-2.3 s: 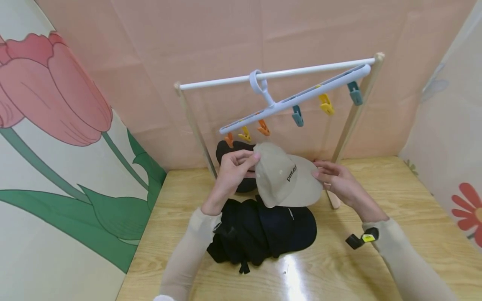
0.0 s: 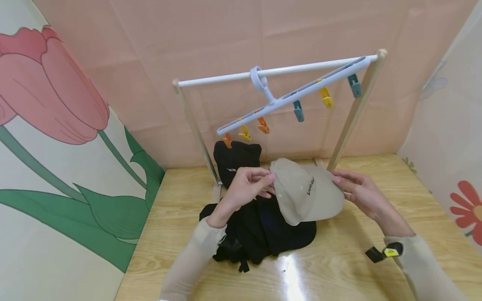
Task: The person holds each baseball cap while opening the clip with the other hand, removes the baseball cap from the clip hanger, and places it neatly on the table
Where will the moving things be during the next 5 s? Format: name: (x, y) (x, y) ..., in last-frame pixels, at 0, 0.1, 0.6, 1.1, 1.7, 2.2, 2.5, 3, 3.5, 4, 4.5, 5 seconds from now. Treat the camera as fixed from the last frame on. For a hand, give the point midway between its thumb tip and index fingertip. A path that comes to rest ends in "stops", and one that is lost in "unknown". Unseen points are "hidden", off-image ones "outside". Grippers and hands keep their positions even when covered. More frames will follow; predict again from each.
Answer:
beige baseball cap: (304, 192) (305, 193) (306, 195) (305, 196) (307, 204) (310, 210) (312, 212) (311, 215) (310, 217) (307, 219) (306, 218) (309, 226)
left hand: (284, 178) (285, 180) (286, 185) (286, 187) (287, 192) (291, 200) (292, 202) (292, 206) (292, 208) (290, 208) (288, 207) (276, 194)
right hand: (342, 176) (343, 177) (344, 181) (344, 185) (343, 192) (345, 200) (348, 202) (347, 208) (346, 213) (344, 219) (341, 211) (328, 196)

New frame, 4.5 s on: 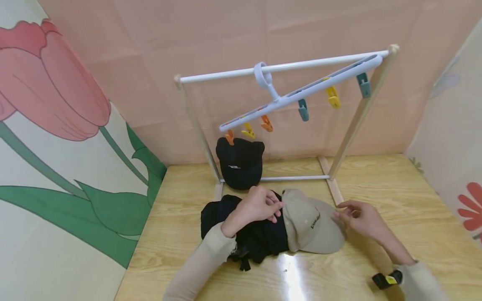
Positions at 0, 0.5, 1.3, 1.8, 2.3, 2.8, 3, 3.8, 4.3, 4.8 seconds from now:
beige baseball cap: (311, 222) (301, 241) stops
left hand: (291, 208) (279, 194) (243, 159) (233, 146) (233, 142) (232, 141) (233, 142) (236, 145) stops
right hand: (345, 211) (332, 196) (315, 182) (297, 172) (282, 168) (265, 157) (260, 155) (248, 149) (246, 142) (243, 138)

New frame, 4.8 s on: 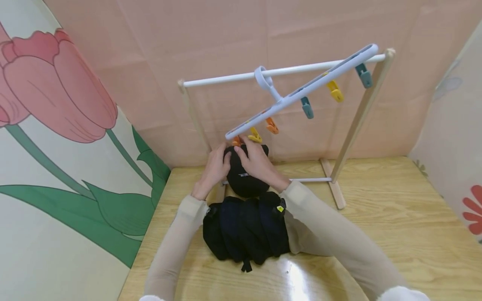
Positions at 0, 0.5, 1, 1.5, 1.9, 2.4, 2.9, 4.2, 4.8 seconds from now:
pale blue clip hanger: (300, 93) (300, 97) (301, 98) (301, 100) (299, 100) (297, 101) (300, 102) (284, 109) (284, 109)
right hand: (245, 139) (242, 140) (242, 136) (242, 136) (241, 136) (237, 136) (238, 137) (254, 140) (267, 148)

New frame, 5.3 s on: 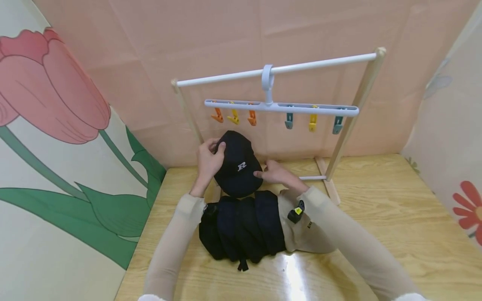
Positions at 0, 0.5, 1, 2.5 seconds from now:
black cap with white logo: (237, 164) (237, 163) (239, 163) (263, 163)
left hand: (232, 141) (231, 140) (231, 138) (244, 139)

